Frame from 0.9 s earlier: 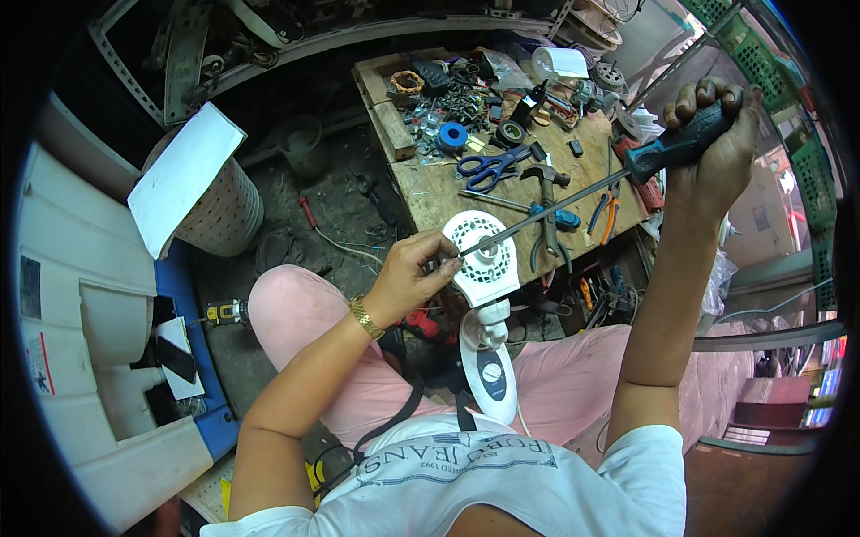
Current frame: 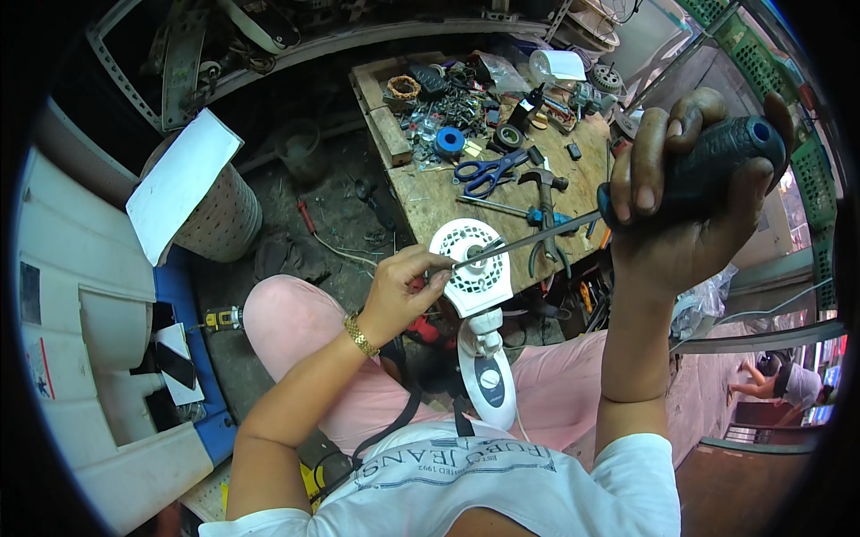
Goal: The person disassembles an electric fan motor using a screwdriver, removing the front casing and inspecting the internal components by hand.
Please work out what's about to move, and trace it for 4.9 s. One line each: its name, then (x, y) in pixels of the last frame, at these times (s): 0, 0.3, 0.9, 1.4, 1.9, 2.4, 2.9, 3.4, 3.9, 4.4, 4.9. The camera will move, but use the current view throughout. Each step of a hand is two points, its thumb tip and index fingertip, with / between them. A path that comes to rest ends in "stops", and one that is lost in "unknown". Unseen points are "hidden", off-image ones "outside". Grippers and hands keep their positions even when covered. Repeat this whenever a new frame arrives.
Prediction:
long screwdriver with black and blue handle: (611, 211) (605, 208) (541, 184) (543, 182) (538, 194) (517, 184) (525, 200) (548, 196) (562, 195) (546, 192) (527, 191)
left hand: (444, 279)/(446, 265) (443, 277)/(447, 261) (440, 279)/(443, 260) (447, 280)/(446, 254) (451, 282)/(450, 254) (451, 284)/(450, 256) (454, 284)/(453, 256) (457, 286)/(454, 256) (457, 288)/(453, 259) (422, 255)/(434, 252) (437, 262)/(443, 256)
right hand: (767, 169)/(743, 76) (771, 183)/(755, 81) (733, 136)/(682, 5) (620, 101)/(626, 72) (660, 127)/outside (684, 169)/outside (676, 184)/(596, 16) (671, 142)/(617, 28) (679, 166)/(612, 37) (655, 106)/outside (688, 171)/outside

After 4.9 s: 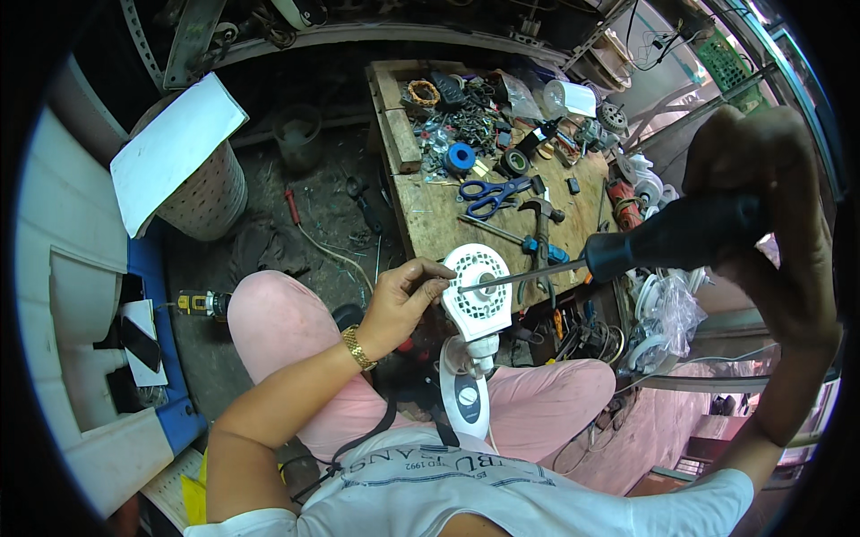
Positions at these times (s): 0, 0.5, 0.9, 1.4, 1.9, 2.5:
long screwdriver with black and blue handle: (598, 258) (593, 267) (603, 272) (603, 261) (606, 308) (639, 278)
right hand: (727, 272)/(720, 117) (720, 277)/(718, 137) (724, 297)/(722, 181) (686, 272)/(694, 123) (568, 325)/(571, 288) (612, 277)/(607, 269)

